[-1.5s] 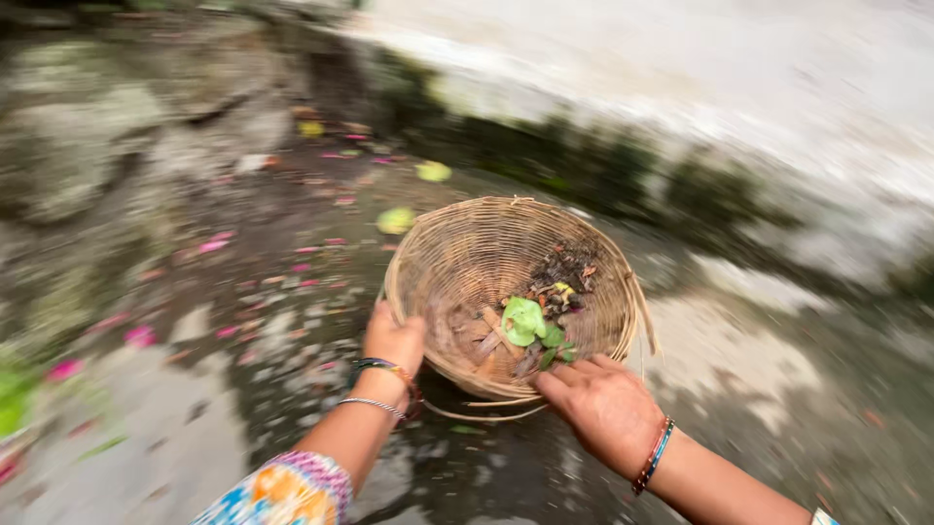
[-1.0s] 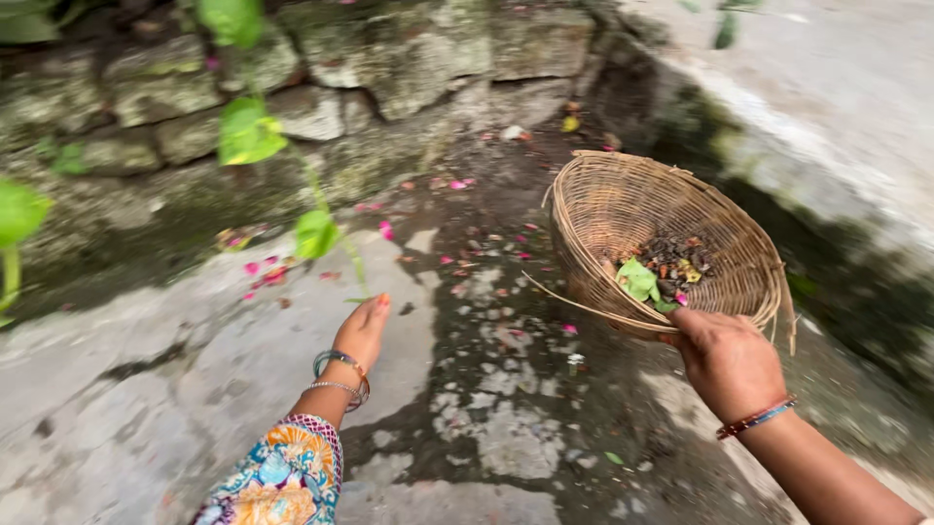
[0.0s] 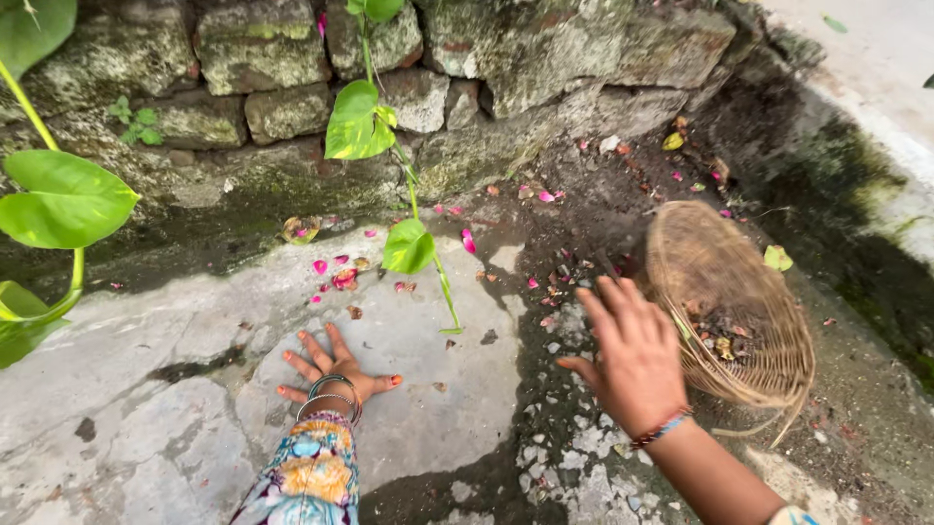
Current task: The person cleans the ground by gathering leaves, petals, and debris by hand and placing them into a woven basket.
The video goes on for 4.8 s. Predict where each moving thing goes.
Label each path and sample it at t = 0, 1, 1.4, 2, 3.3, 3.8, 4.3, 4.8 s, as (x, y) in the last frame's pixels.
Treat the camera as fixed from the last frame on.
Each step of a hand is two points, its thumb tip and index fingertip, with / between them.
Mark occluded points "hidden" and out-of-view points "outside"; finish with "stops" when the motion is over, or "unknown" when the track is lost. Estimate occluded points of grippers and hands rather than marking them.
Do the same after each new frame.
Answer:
withered yellow-brown leaf: (301, 229) (301, 229) (301, 229) (301, 229) (289, 208) (338, 239) (388, 270) hidden
bunch of pink petals: (339, 276) (339, 276) (339, 276) (339, 276) hidden (322, 281) (360, 287) (461, 308)
right hand: (564, 362)/(589, 292) (459, 213)/(455, 211) (446, 211)/(437, 201) (654, 205)/(651, 192) (292, 270)/(280, 241) (326, 307)/(329, 263) (379, 298)/(403, 250) (392, 331)/(382, 320)

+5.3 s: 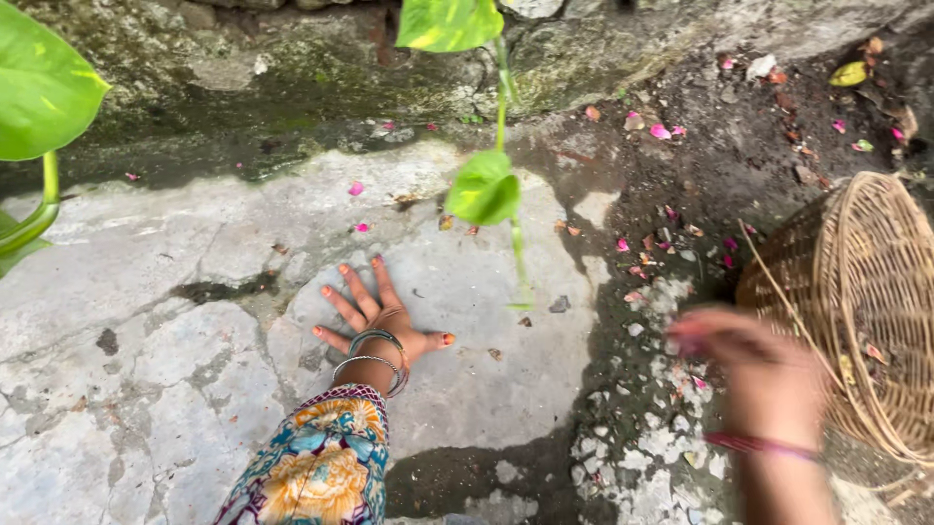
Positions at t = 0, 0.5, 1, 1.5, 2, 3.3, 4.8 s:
woven basket: (851, 314) (851, 314) (851, 314) (851, 314) (851, 314) (851, 314) (878, 334)
bunch of pink petals: (686, 341) hidden hidden hidden hidden hidden outside
left hand: (456, 342)/(369, 259) (384, 318)/(356, 285) (329, 320)/(269, 282) (326, 318)/(270, 279) (330, 320)/(272, 277) (336, 318)/(283, 280) (540, 334)/(541, 297)
right hand: (713, 341)/(700, 334) (713, 329)/(710, 306) (399, 257)/(430, 199) (399, 197)/(412, 154) (361, 148)/(374, 120) (408, 274)/(387, 239) (777, 400)/(792, 367)

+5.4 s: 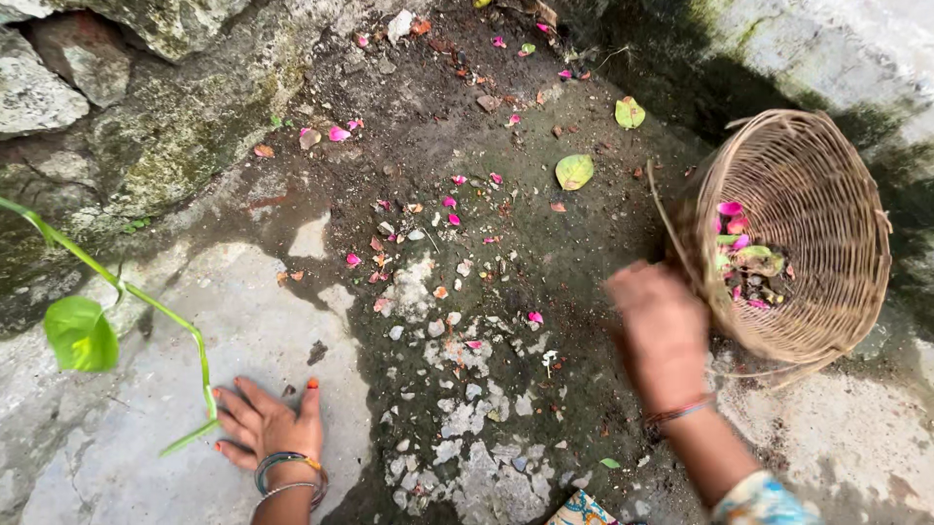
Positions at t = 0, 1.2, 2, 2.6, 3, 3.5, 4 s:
left hand: (318, 382)/(233, 379) (334, 398)/(227, 367) (293, 375)/(246, 358) (355, 400)/(239, 361) (357, 407)/(237, 364) (358, 410)/(237, 367) (347, 409)/(234, 364)
right hand: (611, 322)/(618, 287) (557, 385)/(549, 354) (819, 290)/(822, 279) (399, 319)/(403, 311) (351, 271)/(346, 235) (376, 287)/(371, 285) (741, 189)/(733, 186)

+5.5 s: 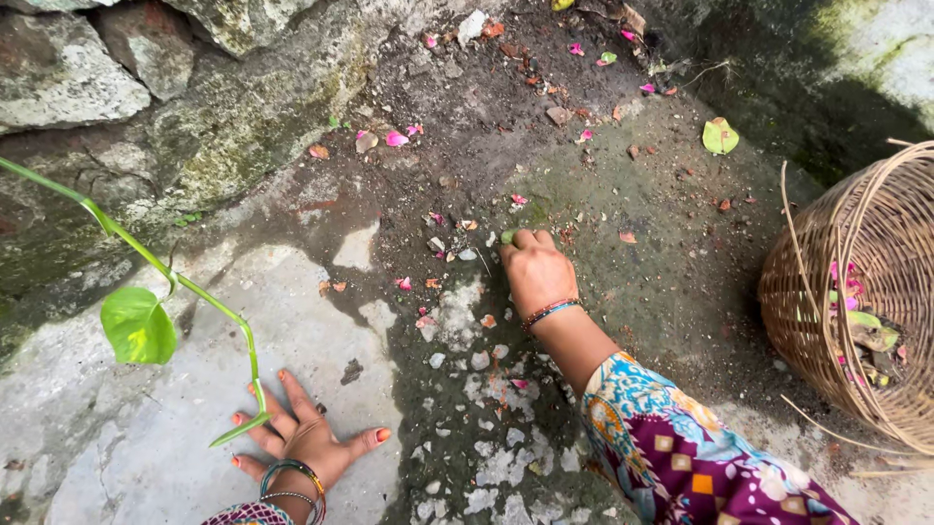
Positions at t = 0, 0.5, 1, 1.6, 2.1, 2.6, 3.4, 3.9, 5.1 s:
oval pale green leaf: (508, 236) outside (862, 322) (862, 322) (862, 322) (862, 322) hidden hidden hidden
right hand: (517, 266)/(508, 258) (868, 286)/(865, 266) (485, 321)/(493, 279) (422, 261)/(414, 219) (494, 288)/(487, 278) (631, 279)/(627, 266) (434, 294)/(435, 293) (396, 280)/(389, 276) (521, 270)/(507, 256)

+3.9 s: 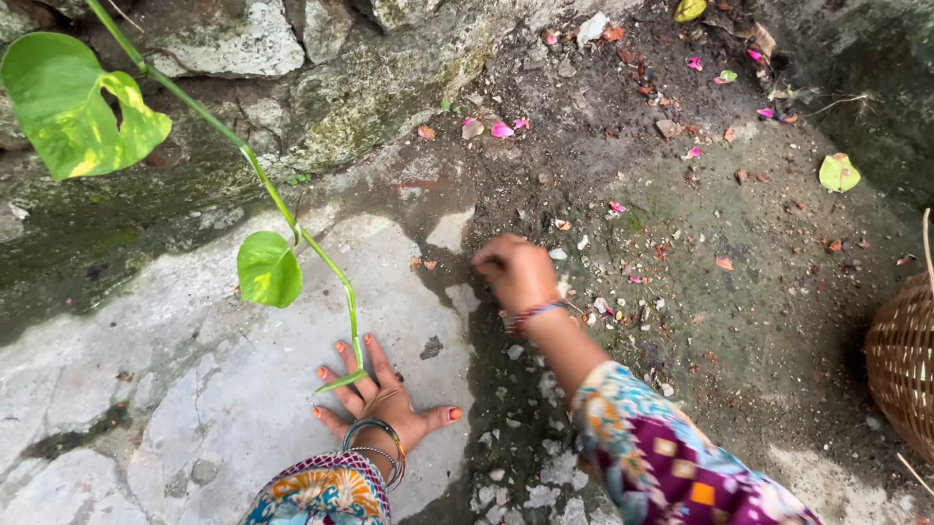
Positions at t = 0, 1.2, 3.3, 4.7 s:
round yellow-green leaf: (838, 174) (838, 174) (740, 60) outside
left hand: (461, 417)/(364, 336) (447, 409)/(352, 331) (454, 271)/(415, 238) (476, 254)/(428, 215)
right hand: (483, 266)/(479, 260) (627, 272)/(618, 255) (733, 81)/(741, 76) outside

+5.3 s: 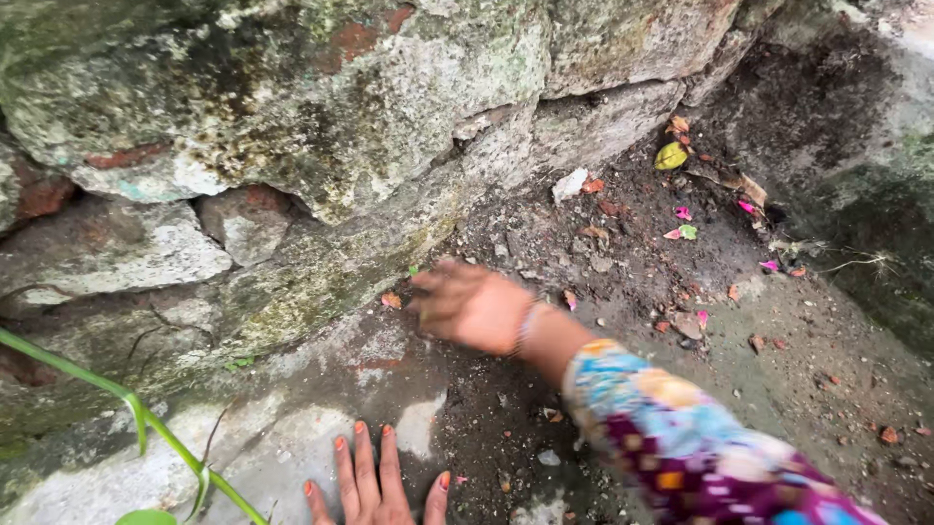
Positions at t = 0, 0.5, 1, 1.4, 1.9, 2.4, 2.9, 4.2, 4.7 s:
round yellow-green leaf: hidden hidden (466, 287) (582, 187) (596, 179) (608, 172) (562, 190) (647, 238) (616, 299)
right hand: (456, 313)/(436, 311) (480, 313)/(467, 292) (480, 282)/(454, 271) (598, 200)/(596, 197) (583, 250)/(568, 232) (610, 176)/(604, 175) (576, 175)/(579, 169) (661, 244)/(649, 235) (635, 319)/(623, 310)

